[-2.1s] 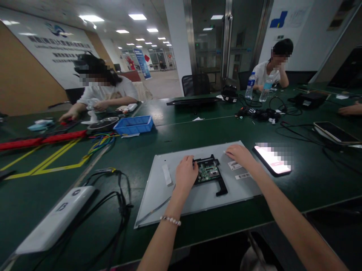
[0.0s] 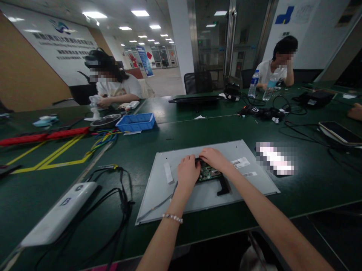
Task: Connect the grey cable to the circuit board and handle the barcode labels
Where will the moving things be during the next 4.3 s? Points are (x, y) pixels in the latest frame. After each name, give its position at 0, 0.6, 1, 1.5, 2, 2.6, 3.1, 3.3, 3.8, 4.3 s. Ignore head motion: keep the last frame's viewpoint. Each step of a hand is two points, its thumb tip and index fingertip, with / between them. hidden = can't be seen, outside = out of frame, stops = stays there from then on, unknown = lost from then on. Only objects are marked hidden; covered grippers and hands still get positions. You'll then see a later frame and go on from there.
small white tape piece: hidden hidden hidden hidden (239, 161) (228, 166) (223, 169) (223, 168) (222, 169) hidden
left hand: (197, 163)/(195, 160) (197, 163)/(195, 160) (197, 162)/(196, 160) (199, 160)/(202, 153) (218, 173)/(223, 169) (218, 173)/(223, 168) (218, 175)/(225, 168) (218, 176)/(225, 167) (218, 176)/(223, 172) (218, 176)/(224, 172)
right hand: (202, 157)/(201, 159) (203, 157)/(203, 159) (203, 159)/(203, 160) (233, 155)/(231, 150) (242, 163)/(240, 161) (232, 167)/(228, 165) (226, 167)/(223, 167) (226, 167)/(223, 167) (225, 170)/(221, 170) (226, 172)/(222, 172)

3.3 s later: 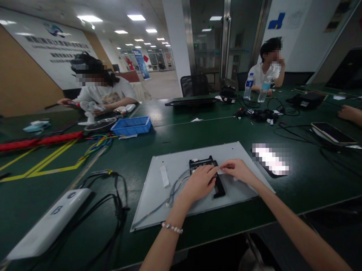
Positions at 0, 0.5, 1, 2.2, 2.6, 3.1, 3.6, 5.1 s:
long white tape strip: (165, 176) (165, 176) (165, 176) hidden (165, 177) (171, 177) (178, 187) (181, 189)
left hand: (215, 179)/(222, 169) (214, 179)/(220, 175) (214, 179)/(220, 175) (182, 160)/(184, 154) (165, 169)/(164, 164) (166, 167)/(166, 167) (169, 182)/(169, 174) (175, 187)/(175, 180)
right hand: (223, 170)/(220, 170) (222, 173)/(218, 173) (222, 175)/(218, 175) (227, 169)/(222, 170) (227, 169)/(223, 170) (227, 170)/(223, 170) (224, 171)/(216, 167) (185, 222)/(183, 200)

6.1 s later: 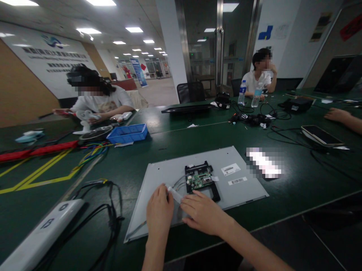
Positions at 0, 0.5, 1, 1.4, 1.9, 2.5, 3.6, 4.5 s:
long white tape strip: (175, 195) (173, 195) (172, 192) (170, 189) (170, 190) (161, 187) (157, 187) (157, 187)
small white tape piece: (215, 178) (215, 178) (215, 178) (213, 177) (213, 176) (214, 176) (229, 165) (228, 164)
left hand: (168, 193)/(168, 189) (167, 193)/(168, 191) (183, 202)/(182, 194) (180, 200)/(180, 197) (175, 203)/(179, 193) (162, 198)/(167, 188) (190, 167)/(191, 170) (216, 159)/(216, 160)
right hand: (184, 222)/(180, 209) (190, 210)/(183, 203) (222, 183)/(215, 176) (220, 180)/(216, 180) (218, 180)/(214, 179) (220, 177)/(216, 177) (235, 168)/(229, 166) (234, 168)/(228, 167)

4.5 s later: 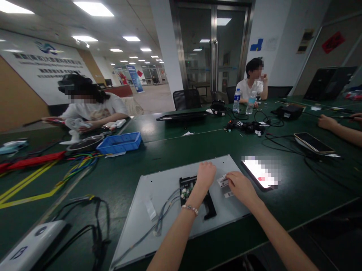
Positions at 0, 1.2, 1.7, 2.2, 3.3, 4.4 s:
small white tape piece: (186, 179) (186, 179) (186, 179) (186, 179) (211, 168) (197, 174)
left hand: (213, 170)/(213, 171) (191, 195)/(185, 174) (188, 206)/(185, 174) stops
right hand: (231, 180)/(225, 179) (229, 182)/(223, 179) (229, 182)/(223, 180) (220, 173)/(214, 168) (214, 169)/(213, 169) (201, 175)/(199, 177)

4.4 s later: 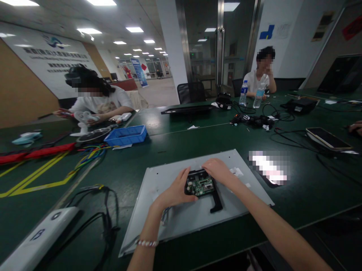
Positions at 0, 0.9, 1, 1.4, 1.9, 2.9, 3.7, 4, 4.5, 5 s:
small white tape piece: hidden hidden hidden hidden (234, 170) (216, 184) stops
left hand: (195, 199)/(190, 167) (195, 199)/(191, 167) (195, 199)/(191, 167) (199, 201)/(200, 168) (208, 198)/(215, 180) (208, 198)/(216, 180) (208, 199)/(217, 184) stops
right hand: (206, 168)/(203, 170) (205, 170)/(200, 170) (206, 170)/(200, 170) (222, 166)/(218, 161) (238, 172)/(233, 168) (220, 182)/(217, 182) (218, 184)/(215, 182) stops

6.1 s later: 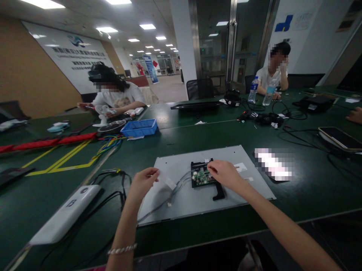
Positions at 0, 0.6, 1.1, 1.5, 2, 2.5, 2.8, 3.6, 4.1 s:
long white tape strip: (168, 181) (178, 190) (176, 186) (177, 186) (179, 187) (178, 188) (175, 184) (170, 178) (165, 179)
small white tape piece: hidden (219, 176) (219, 176) (219, 176) (219, 176) (219, 176) (219, 176) (220, 176) (233, 164)
left hand: (161, 172)/(161, 173) (172, 181)/(173, 180) (178, 193)/(177, 184) (177, 194)/(176, 182) (179, 195)/(178, 183) (180, 192)/(177, 182) (186, 202)/(186, 194) (172, 189)/(176, 184) (170, 188)/(169, 191)
right hand: (211, 169)/(208, 171) (192, 206)/(184, 190) (189, 220)/(183, 201) (188, 225)/(185, 203) (190, 219)/(187, 207) (220, 161)/(216, 162) (231, 162)/(227, 160) (224, 175)/(221, 175) (237, 166)/(235, 164)

